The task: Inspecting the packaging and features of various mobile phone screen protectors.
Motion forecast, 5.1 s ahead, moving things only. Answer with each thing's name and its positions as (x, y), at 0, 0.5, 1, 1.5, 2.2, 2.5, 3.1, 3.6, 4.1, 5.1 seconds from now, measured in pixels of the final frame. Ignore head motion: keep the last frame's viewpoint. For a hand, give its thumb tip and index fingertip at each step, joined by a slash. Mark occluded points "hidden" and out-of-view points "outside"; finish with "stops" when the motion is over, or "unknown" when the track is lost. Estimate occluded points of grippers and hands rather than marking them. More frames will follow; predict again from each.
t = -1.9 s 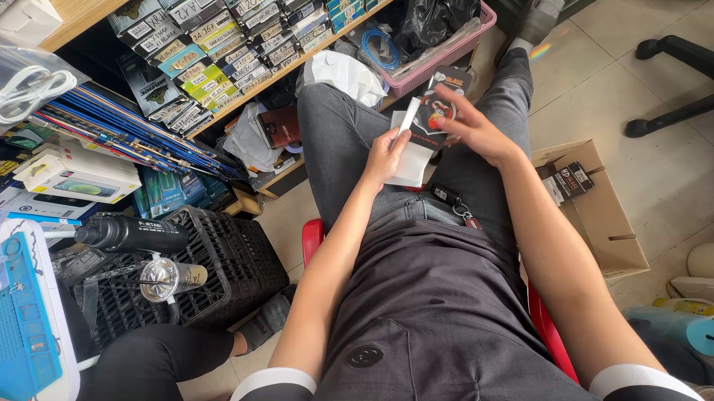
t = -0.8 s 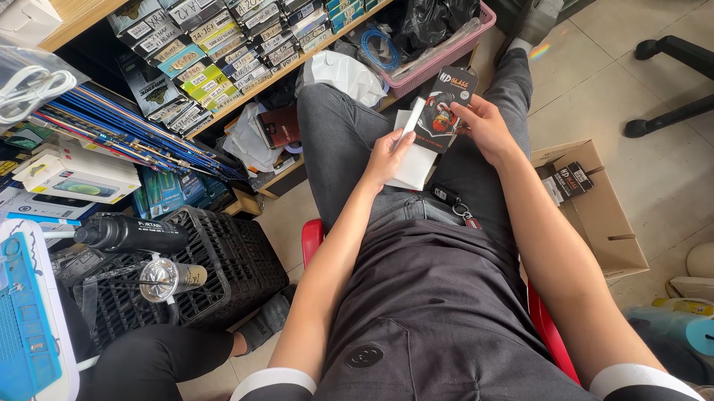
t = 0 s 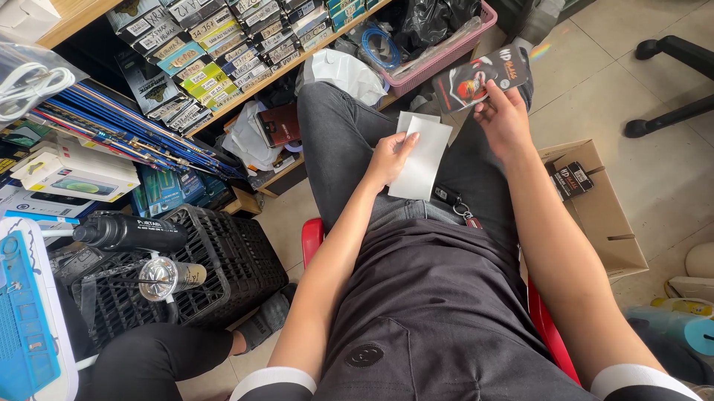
black HD Glass screen protector: (482, 80) (458, 94) (448, 105) (427, 113) hidden hidden hidden hidden hidden hidden
white paper sleeve: (421, 158) (420, 158) (422, 158) (414, 156) (478, 98) (597, 117) (535, 202) (531, 198) hidden hidden
white paper sleeve: (404, 120) (403, 120) (404, 119) (397, 118) (410, 145) (412, 147) (416, 150) (409, 149) (407, 144) (419, 149)
left hand: (415, 135)/(416, 150) (412, 133)/(415, 148) (418, 134)/(409, 152) (412, 130)/(415, 142) (406, 124)/(421, 130) (408, 129)/(423, 135) (412, 131)/(427, 136) (408, 143)/(412, 121) (422, 139)/(404, 132) (430, 151)/(417, 158)
right hand: (488, 82)/(492, 89) (467, 96)/(467, 97) (455, 108)/(468, 76) (435, 126)/(435, 103) (506, 81)/(510, 72) (634, 113)/(639, 122) (540, 221)/(545, 217) (541, 203)/(546, 195) (450, 99)/(446, 89) (435, 116)/(435, 122)

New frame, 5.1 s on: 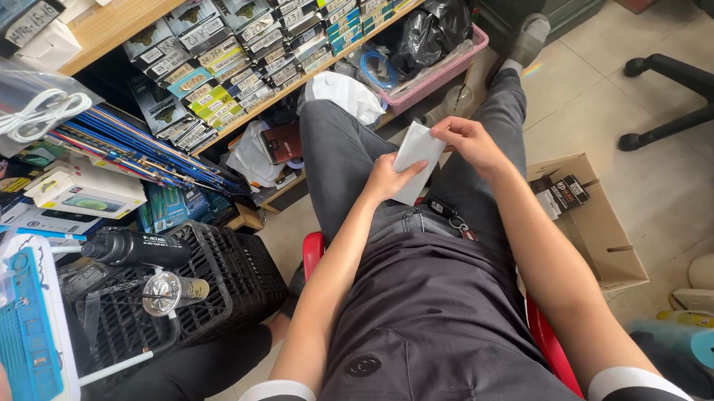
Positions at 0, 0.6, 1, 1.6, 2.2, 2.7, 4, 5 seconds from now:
black HD Glass screen protector: hidden (438, 113) (471, 97) (436, 124) (420, 115) (434, 127) (433, 126) (428, 124)
left hand: (427, 164)/(415, 171) (427, 161)/(409, 178) (420, 157)/(409, 174) (418, 152)/(412, 170) (406, 145)/(404, 161) (417, 150)/(413, 166) (415, 152)/(411, 167) (410, 149)/(407, 164)
right hand: (431, 131)/(431, 136) (445, 116)/(450, 125) (485, 96)/(483, 102) (452, 114)/(452, 109) (414, 149)/(400, 138) (441, 120)/(439, 98) (435, 123)/(436, 99) (446, 118)/(448, 92)

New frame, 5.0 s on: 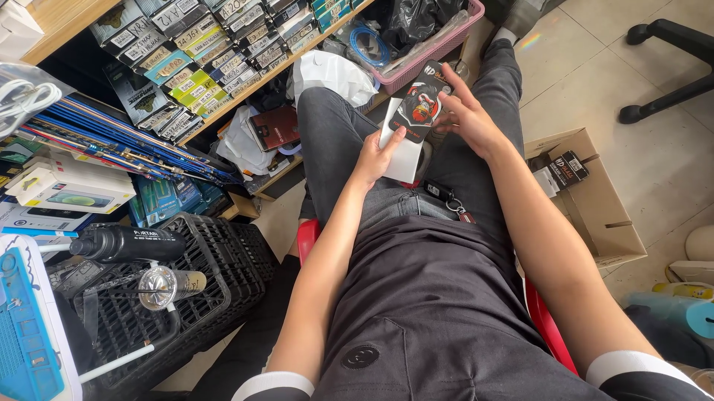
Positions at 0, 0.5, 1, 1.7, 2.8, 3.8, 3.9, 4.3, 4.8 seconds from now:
black HD Glass screen protector: (422, 102) (411, 94) (422, 101) (410, 93) (428, 106) (429, 106) (429, 105) (414, 96) (426, 105)
right hand: (441, 95)/(442, 66) (418, 139)/(402, 130) (445, 97)/(450, 65) (419, 132)/(407, 128) (436, 101)/(430, 77) (433, 102)/(437, 68) (438, 98)/(452, 63) (413, 144)/(397, 124) (439, 99)/(450, 62)

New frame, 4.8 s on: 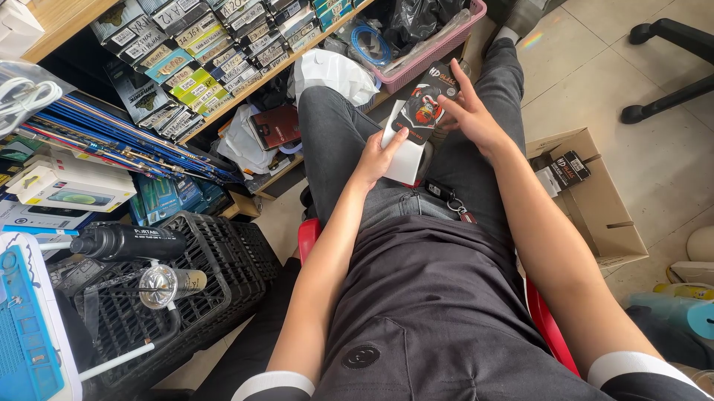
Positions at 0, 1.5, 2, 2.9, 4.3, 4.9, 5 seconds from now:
black HD Glass screen protector: (427, 104) (430, 105) (431, 102) (432, 103) (419, 96) (412, 96) (410, 95)
right hand: (440, 98)/(452, 60) (442, 99)/(445, 67) (417, 129)/(403, 111) (418, 123)/(409, 98) (428, 110)/(458, 64) (416, 134)/(402, 112) (415, 144)/(398, 126)

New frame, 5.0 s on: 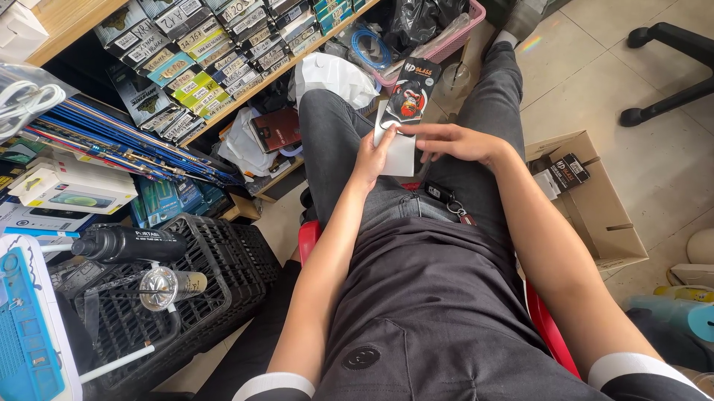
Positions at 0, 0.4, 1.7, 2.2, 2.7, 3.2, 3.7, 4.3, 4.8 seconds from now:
black HD Glass screen protector: (411, 97) (415, 98) (431, 105) (431, 110) (430, 106) (424, 103) (425, 97) (428, 104) (433, 99)
white paper sleeve: (396, 145) (397, 147) (403, 153) (404, 156) (404, 153) (400, 151) (402, 153) (411, 157) (402, 157)
left hand: (397, 126)/(399, 139) (398, 128)/(399, 142) (408, 133)/(406, 148) (409, 137)/(412, 148) (410, 134)/(407, 149) (406, 132)/(405, 146) (404, 132)/(405, 135) (421, 139)/(415, 156) (390, 130)/(397, 143)
right hand: (415, 145)/(399, 128) (431, 109)/(417, 93) (412, 139)/(399, 116) (441, 100)/(448, 66) (419, 125)/(408, 109) (415, 136)/(406, 101) (441, 102)/(452, 65) (427, 110)/(426, 113) (433, 103)/(432, 108)

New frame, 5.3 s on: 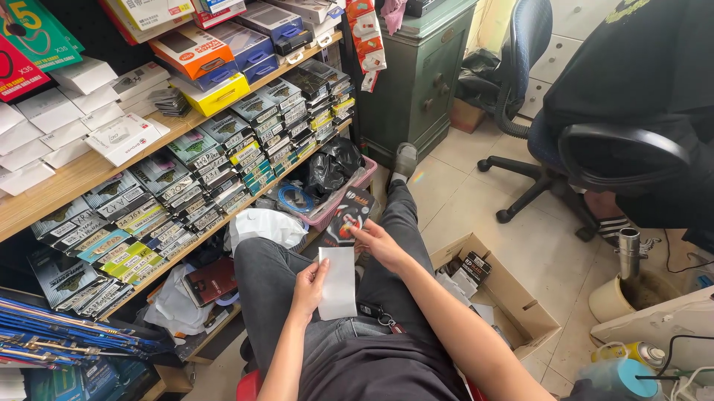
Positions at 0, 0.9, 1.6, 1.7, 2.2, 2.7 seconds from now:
black HD Glass screen protector: (348, 218) (344, 221) (337, 221) (337, 219) (329, 221) (330, 220)
white paper sleeve: (336, 283) (335, 271) (330, 267) stops
left hand: (326, 264)/(333, 272) (332, 258)/(337, 261) (327, 258)/(329, 255) stops
right hand: (350, 227)/(349, 229) (345, 240)/(342, 240) (337, 248)/(334, 243) (338, 244)/(335, 240) (337, 246)/(333, 242) (341, 243)/(334, 234)

